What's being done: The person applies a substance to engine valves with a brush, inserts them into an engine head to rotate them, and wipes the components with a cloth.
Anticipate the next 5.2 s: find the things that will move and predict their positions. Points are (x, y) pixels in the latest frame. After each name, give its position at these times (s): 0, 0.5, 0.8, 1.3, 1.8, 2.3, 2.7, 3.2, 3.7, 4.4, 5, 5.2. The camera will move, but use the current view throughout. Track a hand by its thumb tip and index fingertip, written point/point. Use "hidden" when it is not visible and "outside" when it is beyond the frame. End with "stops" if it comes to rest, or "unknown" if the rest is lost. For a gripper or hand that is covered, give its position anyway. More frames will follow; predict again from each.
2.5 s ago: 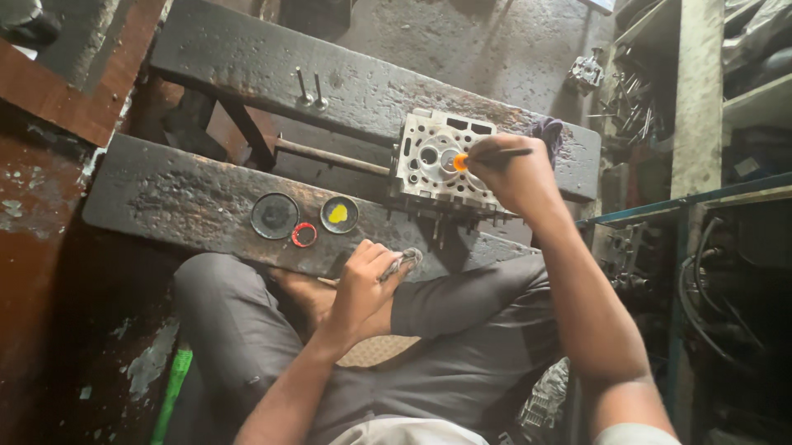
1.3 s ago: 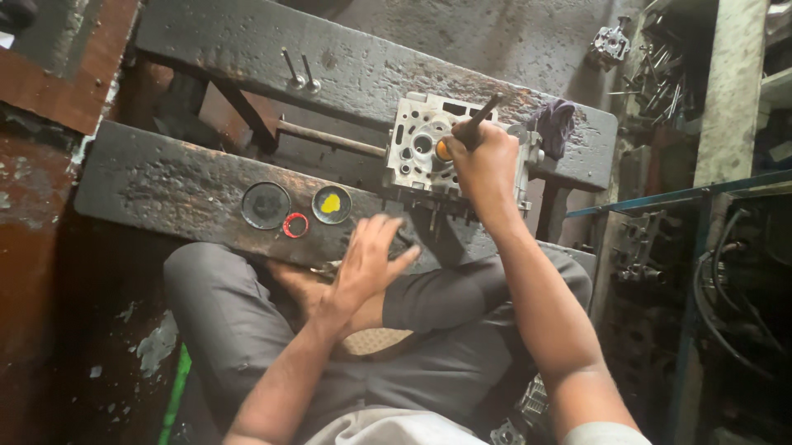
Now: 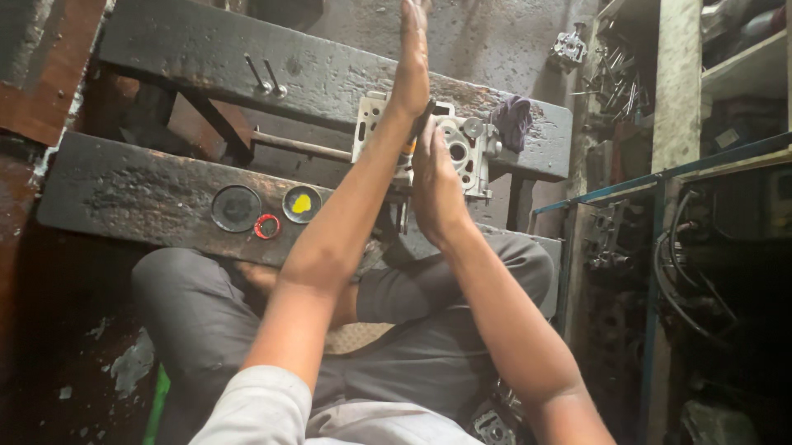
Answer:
valve lapping stick with orange suction cup: (421, 125) (425, 120) (428, 118) (598, 90) (567, 110) (565, 107) (561, 109) (560, 105) (543, 93) (424, 182) (375, 219) (375, 211)
steel engine valve: hidden hidden hidden (465, 83) (528, 105) (532, 115) (531, 117) (529, 110) (508, 97) (334, 244) (219, 224) (213, 223)
dirty grey wiping cloth: (316, 264) (316, 264) (316, 264) (381, 243) (381, 240) (390, 250) (332, 284) (333, 297) (330, 292) (367, 257) stops
left hand: (407, 16)/outside (407, 105)/(421, 80) (418, 217)/(409, 178) (392, 245)/(383, 236) (389, 230)/(383, 228) (389, 230)/(383, 229) (387, 228)/(383, 228) (387, 229)/(383, 228) (386, 228)/(381, 228) (341, 254)/(331, 231) (205, 220)/(211, 213) (200, 222)/(205, 214)
right hand: (450, 133)/(422, 111) (473, 48)/(488, 31) (499, 27)/(504, 1) (603, 79)/(591, 83) (589, 96)/(565, 104) (583, 91)/(558, 111) (581, 98)/(553, 115) (581, 93)/(552, 106) (570, 86)/(539, 102) (440, 175)/(422, 185) (387, 238)/(405, 231) (397, 228)/(406, 230)

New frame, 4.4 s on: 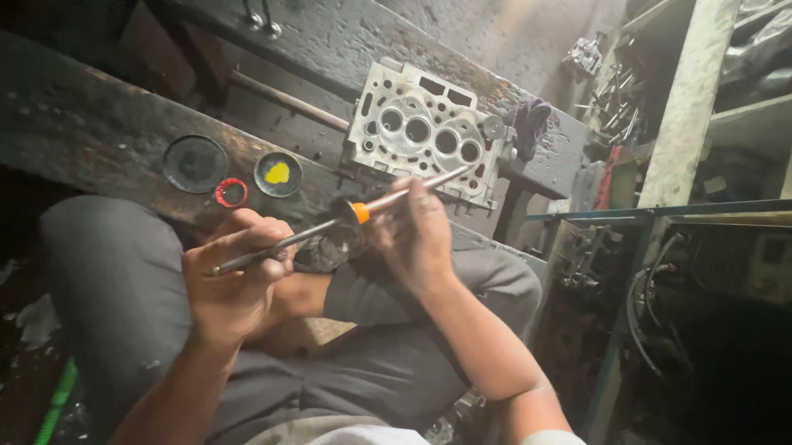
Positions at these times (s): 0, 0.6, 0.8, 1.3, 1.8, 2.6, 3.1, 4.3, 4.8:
valve lapping stick with orange suction cup: (406, 193) (337, 215) (338, 203) (300, 209) stops
steel engine valve: (282, 245) (135, 188) (130, 182) (159, 178) (169, 180) (164, 182) (227, 232) (230, 266) (226, 268)
left hand: (288, 261)/(280, 232) (115, 180)/(126, 172) (111, 178)/(122, 169) (168, 169)/(161, 181) (182, 173)/(172, 183) (173, 177)/(172, 173) (238, 245)/(236, 216) (228, 268)/(233, 257) (241, 270)/(233, 259)
right hand: (423, 184)/(400, 190) (347, 234)/(369, 229) (360, 223)/(370, 227) (302, 228)/(272, 183) (297, 224)/(276, 188) (290, 225)/(264, 177) (315, 300)/(336, 221) (328, 275)/(312, 236) (328, 283)/(279, 259)

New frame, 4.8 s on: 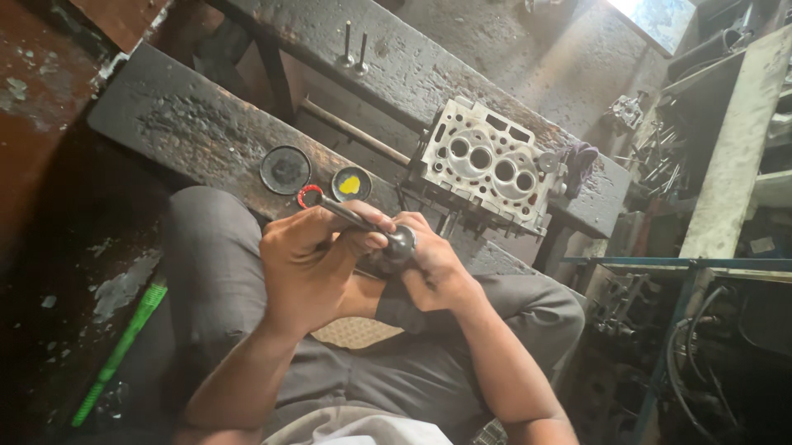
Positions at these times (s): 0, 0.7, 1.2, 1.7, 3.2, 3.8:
steel engine valve: (368, 226) (370, 218) (363, 219) (364, 215) (196, 165) (307, 183)
left hand: (376, 230)/(376, 219) (381, 227)/(370, 210) (379, 224)/(366, 215) (378, 221)/(362, 218) (220, 157)/(205, 169) (324, 194)/(314, 181)
right hand: (408, 270)/(386, 236) (411, 257)/(407, 212) (404, 260)/(400, 223) (403, 261)/(389, 230) (334, 238)/(316, 195) (385, 264)/(390, 185)

